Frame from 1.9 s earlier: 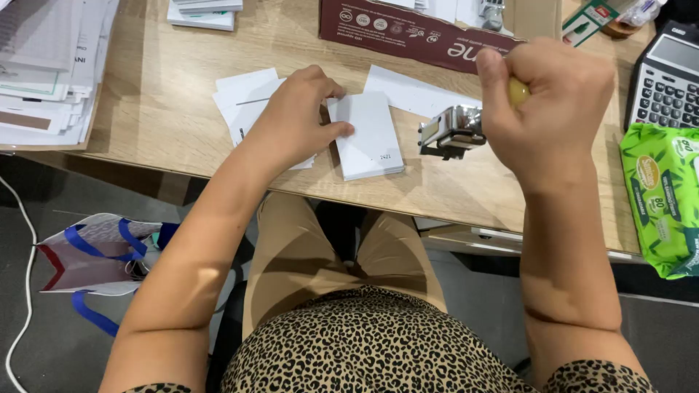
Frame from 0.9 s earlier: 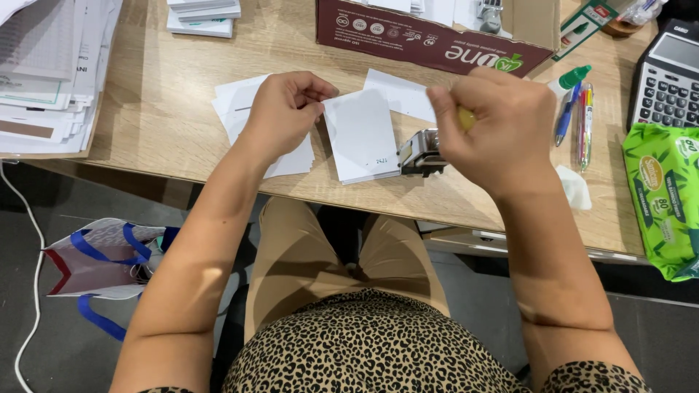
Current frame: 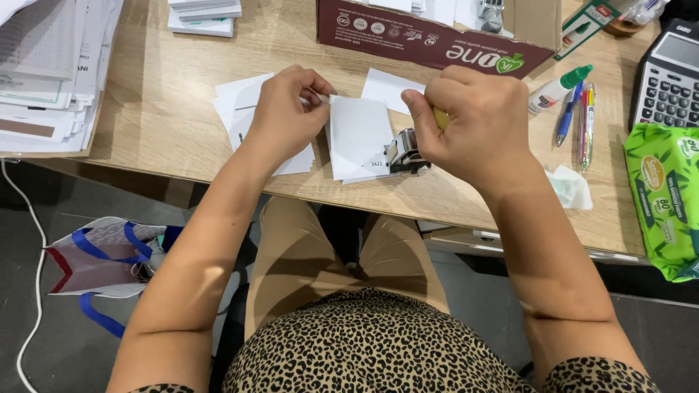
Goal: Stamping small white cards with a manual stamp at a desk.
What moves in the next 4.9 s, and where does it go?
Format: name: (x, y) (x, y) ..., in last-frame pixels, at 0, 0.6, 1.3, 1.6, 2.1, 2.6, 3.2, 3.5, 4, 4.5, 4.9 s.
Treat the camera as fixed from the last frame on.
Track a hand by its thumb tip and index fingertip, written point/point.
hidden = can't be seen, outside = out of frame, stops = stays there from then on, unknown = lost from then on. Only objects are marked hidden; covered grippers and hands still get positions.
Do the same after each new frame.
metal numbering stamp with yellow knob: (413, 146) (441, 134) (444, 139) (438, 134) (365, 158) (372, 147) (447, 86) (466, 69) (463, 79) (452, 88) (383, 149)
small white card: (359, 138) (285, 84) (256, 117) (256, 117) (256, 117) (256, 117) (256, 117) (256, 117) hidden hidden hidden
small white card: hidden (363, 138) (363, 138) (363, 138) (343, 130) (316, 98) (300, 89) (281, 69) (297, 126) stops
small white card: hidden hidden hidden hidden hidden (364, 139) (364, 139) (364, 139) (364, 139) (367, 137) (305, 84)
left hand: (318, 105)/(331, 103) (250, 100)/(260, 93) (358, 177)/(344, 94) (357, 145)/(336, 98) (337, 117)/(341, 104) (281, 63)/(285, 68) (265, 58)/(260, 67) (224, 73)/(238, 86) (340, 149)/(312, 98) (349, 135)/(332, 104) (258, 96)/(262, 104)
right hand: (411, 89)/(443, 121) (451, 68)/(491, 114) (456, 74)/(493, 118) (447, 69)/(487, 113) (357, 112)/(386, 139) (363, 91)/(388, 119) outside/(517, 53) outside/(524, 43) (497, 1)/(522, 60) (473, 13)/(507, 67) (370, 95)/(408, 124)

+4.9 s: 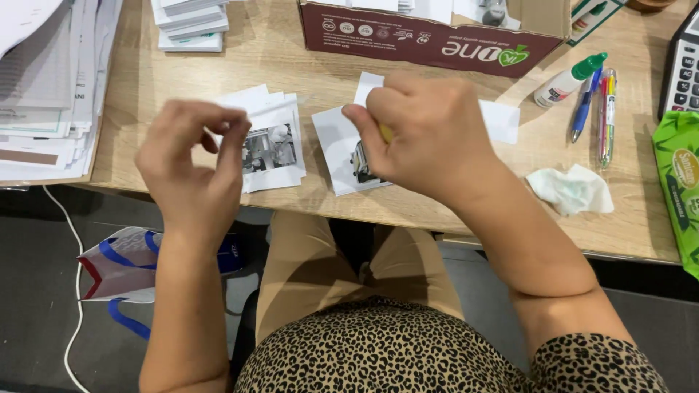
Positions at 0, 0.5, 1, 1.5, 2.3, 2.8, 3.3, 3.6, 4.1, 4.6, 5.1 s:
metal numbering stamp with yellow knob: (367, 159) (377, 148) (438, 89) (430, 102) (355, 168) (408, 108) (430, 94) (427, 93) (426, 96) stops
small white card: (262, 109) (252, 138) (252, 138) (252, 138) (252, 138) hidden hidden hidden hidden hidden hidden
small white card: (336, 147) (336, 147) (336, 147) (362, 145) (257, 136) stops
left hand: (239, 115)/(241, 124) (326, 160)/(304, 119) (348, 135)/(340, 97) (351, 133)/(344, 97) (253, 155)/(257, 151) (360, 167)/(340, 100) (350, 142)/(341, 97) (348, 141)/(341, 101) (350, 141)/(339, 95) (353, 141)/(309, 93) (345, 139)/(328, 99)
right hand: (350, 105)/(392, 132) (367, 80)/(381, 95) (455, 4)/(493, 58) (438, 19)/(476, 68) (340, 117)/(383, 146) (419, 6)/(474, 65) (444, 10)/(486, 60) (439, 9)/(485, 59) (434, 13)/(475, 58) (430, 21)/(466, 63) (427, 15)/(463, 55)

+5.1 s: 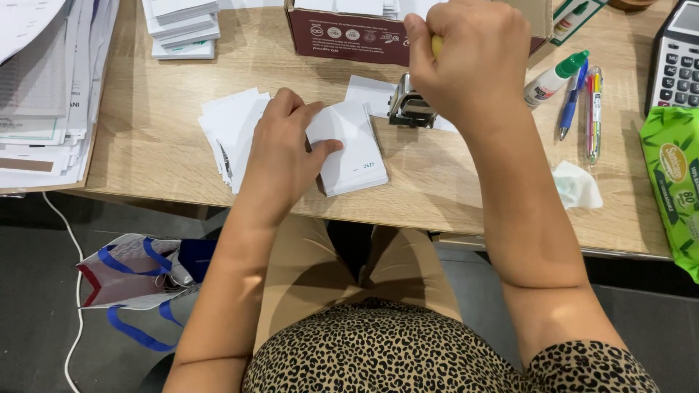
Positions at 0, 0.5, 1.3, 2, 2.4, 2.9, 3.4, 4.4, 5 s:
metal numbering stamp with yellow knob: (412, 100) (416, 94) (424, 84) (424, 84) (424, 84) (424, 84) (414, 91) (367, 150) (432, 107)
small white card: (349, 148) (349, 148) (350, 150) (349, 152) (348, 151) (349, 154) (265, 105) (232, 139) (232, 139)
left hand: (337, 142)/(319, 103) (340, 141)/(329, 93) (344, 145)/(338, 105) (338, 149)/(336, 104) (339, 148)/(338, 104) (336, 147)/(339, 119) (235, 109)/(240, 107) (331, 135)/(327, 102) (320, 134)/(353, 95)
right hand: (412, 19)/(449, 56) (415, 19)/(445, 53) (377, 146)/(369, 129) (377, 148)/(369, 127) (375, 145)/(370, 127) (374, 129)/(367, 111) (413, 30)/(441, 44) (357, 80)/(392, 114) (441, 17)/(481, 61)

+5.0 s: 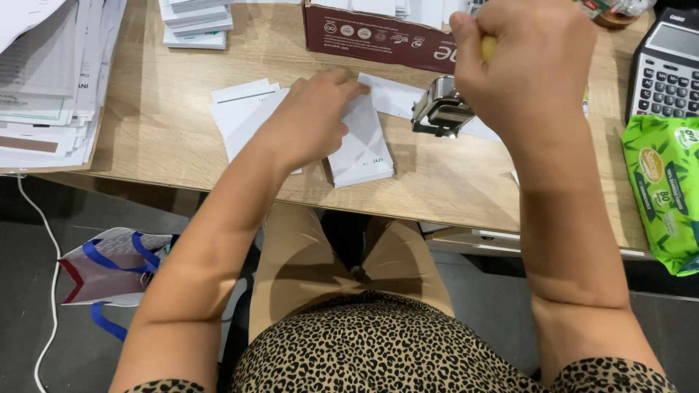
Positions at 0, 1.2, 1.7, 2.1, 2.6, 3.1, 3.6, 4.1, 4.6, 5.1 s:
metal numbering stamp with yellow knob: (447, 103) (359, 158) (431, 112) (429, 133) (367, 156) (425, 110) (429, 133) (435, 94) (435, 94) (438, 89)
small white card: (360, 140) (266, 119) (248, 130) (248, 130) (248, 130) hidden hidden hidden hidden hidden
small white card: hidden (334, 142) (334, 142) (365, 139) (276, 96) (247, 131) stops
small white card: hidden hidden hidden hidden (364, 134) (364, 134) (364, 134) (364, 134) (364, 134) (395, 130)
left hand: (333, 126)/(367, 90) (254, 141)/(269, 139) (363, 146)/(342, 91) (359, 133)/(354, 96) (269, 105)/(266, 105) (360, 141)/(340, 87) (357, 131)/(351, 93) (356, 130)/(379, 93) (359, 126)/(386, 109) (355, 127)/(362, 94)
right hand: (461, 18)/(497, 61) (349, 111)/(378, 134) (446, 30)/(483, 77) (436, 65)/(467, 102) (360, 111)/(386, 138) (438, 32)/(477, 77) (443, 64)/(475, 101) (446, 25)/(474, 56) (446, 23)/(467, 56) (440, 38)/(457, 41)

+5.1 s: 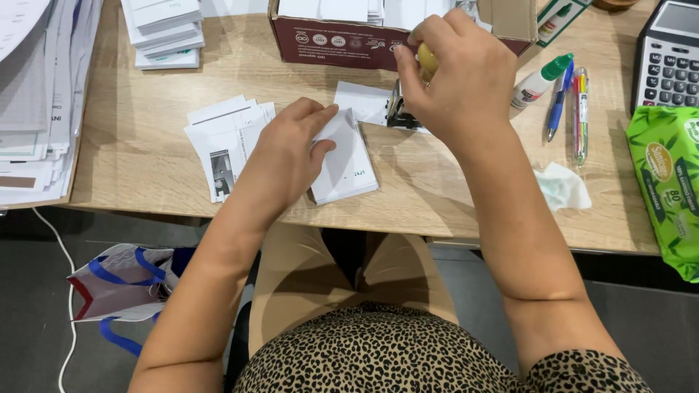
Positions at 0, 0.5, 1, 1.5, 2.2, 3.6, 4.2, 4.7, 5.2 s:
metal numbering stamp with yellow knob: (404, 100) (403, 100) (402, 104) (399, 108) (331, 182) (408, 112) (399, 143) (326, 181) (381, 115)
small white card: (344, 157) (347, 157) (338, 154) (230, 158) (200, 158) hidden hidden hidden hidden
small white card: hidden hidden hidden (326, 158) (318, 166) (182, 152) (182, 152) (182, 152) hidden
small white card: hidden hidden hidden hidden hidden (327, 153) (336, 156) (213, 130) (161, 179)
left hand: (327, 141)/(333, 106) (328, 141)/(336, 110) (326, 139)/(336, 107) (247, 183)/(243, 176) (325, 137)/(332, 122) (301, 167)/(286, 140) (334, 140)/(329, 107) (226, 92)/(232, 89) (295, 180)/(274, 135)
right hand: (400, 47)/(418, 50) (401, 49)/(416, 46) (399, 46)/(417, 52) (384, 41)/(415, 57) (310, 127)/(346, 147) (427, 12)/(477, 75) (406, 60)/(443, 107) (313, 124)/(349, 150) (397, 23)/(440, 81)

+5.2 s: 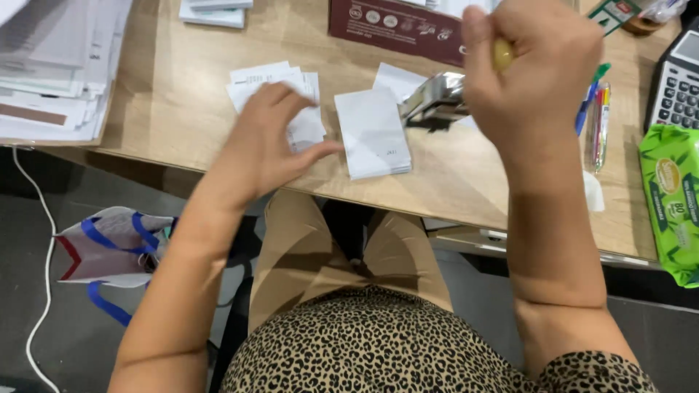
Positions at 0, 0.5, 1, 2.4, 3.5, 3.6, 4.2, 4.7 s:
metal numbering stamp with yellow knob: (441, 98) (449, 129) (379, 158) (381, 152) (417, 138) (391, 147) (426, 122) (451, 143)
small white card: (372, 132) (377, 135) (301, 73) (293, 135) hidden hidden hidden hidden
small white card: hidden hidden (355, 137) (300, 98) (258, 108) (258, 108) hidden hidden
small white card: hidden hidden hidden (355, 137) (370, 120) (353, 88) (262, 111) (262, 111)
small white card: hidden hidden hidden hidden hidden (367, 135) (367, 135) (384, 131)
left hand: (343, 153)/(322, 107) (362, 125)/(361, 95) (283, 84)/(284, 86) (276, 99)/(274, 100) (343, 90)/(356, 85) (332, 74)/(334, 68) (353, 137)/(336, 92) (357, 127)/(356, 104)
right hand: (474, 11)/(509, 71) (473, 51)/(503, 99) (378, 102)/(404, 133) (387, 103)/(396, 136) (427, 76)/(443, 109) (393, 86)/(414, 119) (448, 47)/(470, 101) (474, 77)/(496, 125)

